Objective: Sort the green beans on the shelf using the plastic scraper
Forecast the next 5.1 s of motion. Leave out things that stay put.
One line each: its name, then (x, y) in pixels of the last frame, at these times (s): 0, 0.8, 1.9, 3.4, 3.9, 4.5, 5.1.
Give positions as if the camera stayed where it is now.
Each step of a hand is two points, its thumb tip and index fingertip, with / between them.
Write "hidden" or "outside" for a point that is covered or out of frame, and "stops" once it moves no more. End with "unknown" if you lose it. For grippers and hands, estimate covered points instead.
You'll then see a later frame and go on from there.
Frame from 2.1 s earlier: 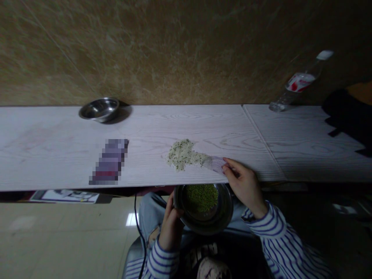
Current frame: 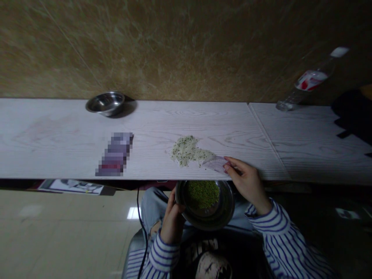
clear plastic scraper: (216, 164) (215, 161) (216, 166) (203, 166) (201, 166) (200, 154) (193, 154)
steel bowl of green beans: (205, 204) (204, 203) (204, 204) (201, 203) (196, 202) (192, 200) (190, 200)
left hand: (183, 203)/(181, 184) (182, 203)/(180, 184) (182, 204)/(180, 185) (177, 205)/(176, 185) (174, 203)/(172, 184) (170, 201)/(169, 184) (168, 202)/(167, 183)
right hand: (226, 166)/(222, 159) (223, 163)/(219, 156) (225, 167)/(221, 160) (213, 167)/(208, 160) (211, 168)/(206, 161) (208, 156)/(205, 150) (200, 155)/(196, 149)

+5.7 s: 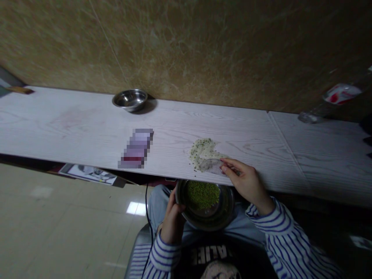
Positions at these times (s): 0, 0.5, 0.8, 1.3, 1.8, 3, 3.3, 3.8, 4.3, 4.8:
clear plastic scraper: (213, 165) (216, 163) (214, 169) (211, 171) (210, 168) (208, 166) (205, 167) (202, 165) (209, 160) (203, 159)
right hand: (222, 166)/(217, 160) (225, 165)/(221, 158) (223, 170)/(219, 164) (222, 171)/(217, 165) (220, 169)/(216, 162) (218, 168)/(214, 162) (215, 167)/(211, 161) (213, 166)/(208, 160) (219, 162)/(217, 156) (212, 161)/(207, 155)

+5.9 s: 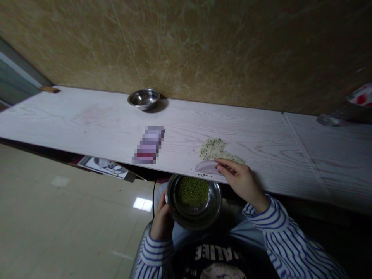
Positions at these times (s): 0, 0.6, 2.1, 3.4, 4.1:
clear plastic scraper: (208, 167) (207, 169) (247, 165) (259, 159) (259, 163)
steel bowl of green beans: (194, 201) (199, 204) (199, 210) (212, 203) (209, 203)
left hand: (174, 203)/(172, 184) (178, 210)/(176, 189) (177, 207)/(178, 191) (192, 200)/(191, 186) (191, 198)/(189, 185)
right hand: (219, 166)/(213, 160) (217, 171)/(213, 164) (259, 170)/(257, 162) (263, 167)/(267, 157) (262, 167)/(264, 158)

